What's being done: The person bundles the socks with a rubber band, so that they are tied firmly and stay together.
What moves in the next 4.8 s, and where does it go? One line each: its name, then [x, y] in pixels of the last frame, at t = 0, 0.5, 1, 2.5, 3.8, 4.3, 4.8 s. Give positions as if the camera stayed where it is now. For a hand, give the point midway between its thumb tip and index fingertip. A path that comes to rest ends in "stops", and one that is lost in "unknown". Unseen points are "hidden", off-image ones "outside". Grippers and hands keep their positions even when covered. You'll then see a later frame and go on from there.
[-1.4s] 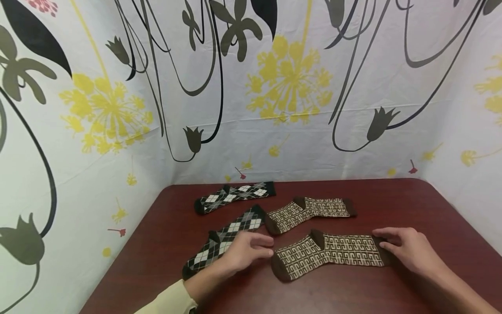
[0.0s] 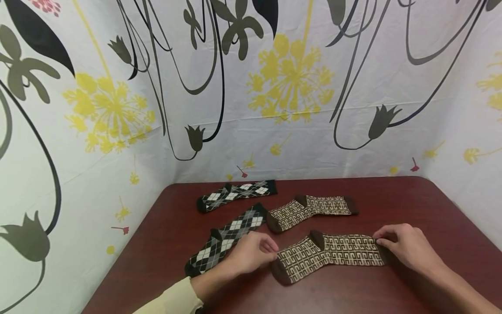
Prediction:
brown patterned sock: [327, 249] [324, 251] [314, 258] [298, 277] stops
left hand: [282, 255] [278, 255] [265, 258] [246, 269] [259, 211] [272, 210] [277, 212]
right hand: [381, 240] [380, 240] [372, 249] [363, 277] [364, 203] [357, 195] [355, 195]

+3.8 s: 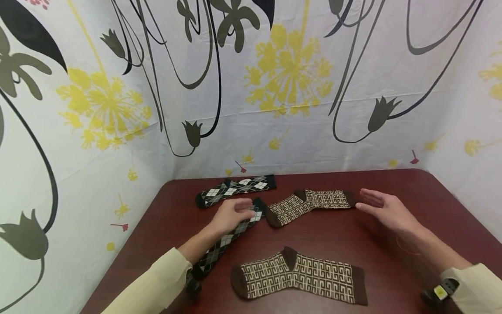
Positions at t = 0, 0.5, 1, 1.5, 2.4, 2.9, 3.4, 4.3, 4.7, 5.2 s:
brown patterned sock: [308, 201] [308, 201] [308, 201] [308, 201] [309, 203] [307, 208] [302, 218] [299, 261] [299, 268] [299, 270]
left hand: [258, 207] [271, 205] [276, 208] [275, 208] [277, 210] [270, 210] [259, 221] [249, 252] [248, 261] [248, 265]
right hand: [364, 197] [357, 189] [355, 189] [354, 191] [355, 193] [354, 195] [355, 204] [361, 253] [361, 262] [361, 267]

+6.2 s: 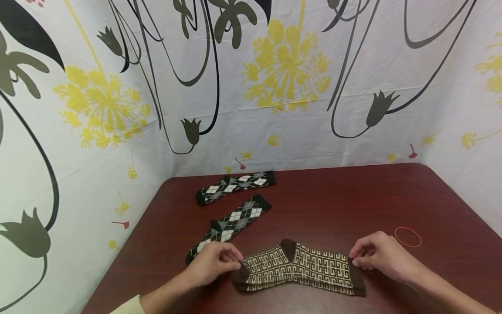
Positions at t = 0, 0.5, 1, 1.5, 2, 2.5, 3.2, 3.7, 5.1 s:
left hand: [247, 265] [246, 262] [242, 255] [233, 240] [215, 230] [201, 236] [202, 245] [202, 247] [202, 250]
right hand: [357, 263] [357, 262] [352, 252] [337, 227] [312, 211] [287, 203] [267, 195] [266, 192] [263, 202]

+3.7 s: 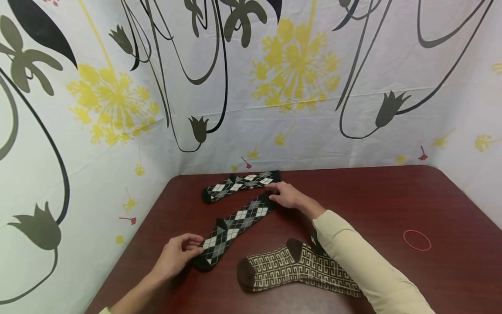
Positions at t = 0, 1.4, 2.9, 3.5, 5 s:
black argyle sock: [233, 227] [233, 227] [262, 214] [287, 233] [305, 263]
left hand: [208, 245] [208, 247] [224, 222] [242, 231] [256, 258]
right hand: [272, 191] [269, 201] [311, 191] [350, 220] [371, 262]

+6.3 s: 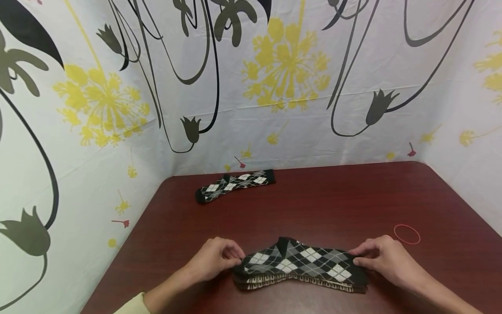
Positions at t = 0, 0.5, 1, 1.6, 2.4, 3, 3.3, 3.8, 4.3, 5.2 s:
black argyle sock: [235, 182] [235, 182] [235, 182] [235, 182] [235, 182] [237, 181] [237, 182] [243, 190] [246, 195] [261, 200]
left hand: [248, 261] [248, 257] [231, 220] [211, 188] [205, 189] [208, 191] [208, 192] [213, 198] [215, 202] [222, 201]
right hand: [356, 259] [356, 255] [342, 210] [308, 171] [282, 167] [278, 177] [279, 177] [283, 179] [290, 187] [308, 188]

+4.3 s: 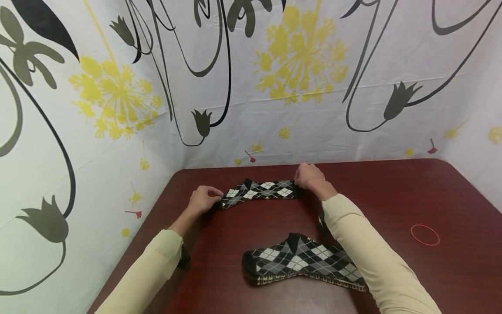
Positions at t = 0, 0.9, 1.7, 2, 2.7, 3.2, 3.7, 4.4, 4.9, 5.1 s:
black argyle sock: [257, 190] [273, 195] [309, 223] [313, 241] [312, 256] stops
left hand: [226, 197] [233, 196] [253, 216] [255, 231] [256, 250] [257, 253] [256, 255] [256, 256] stops
right hand: [302, 183] [321, 184] [373, 218] [383, 236] [382, 251] [380, 253] [376, 253] [372, 255] [371, 258] [372, 260]

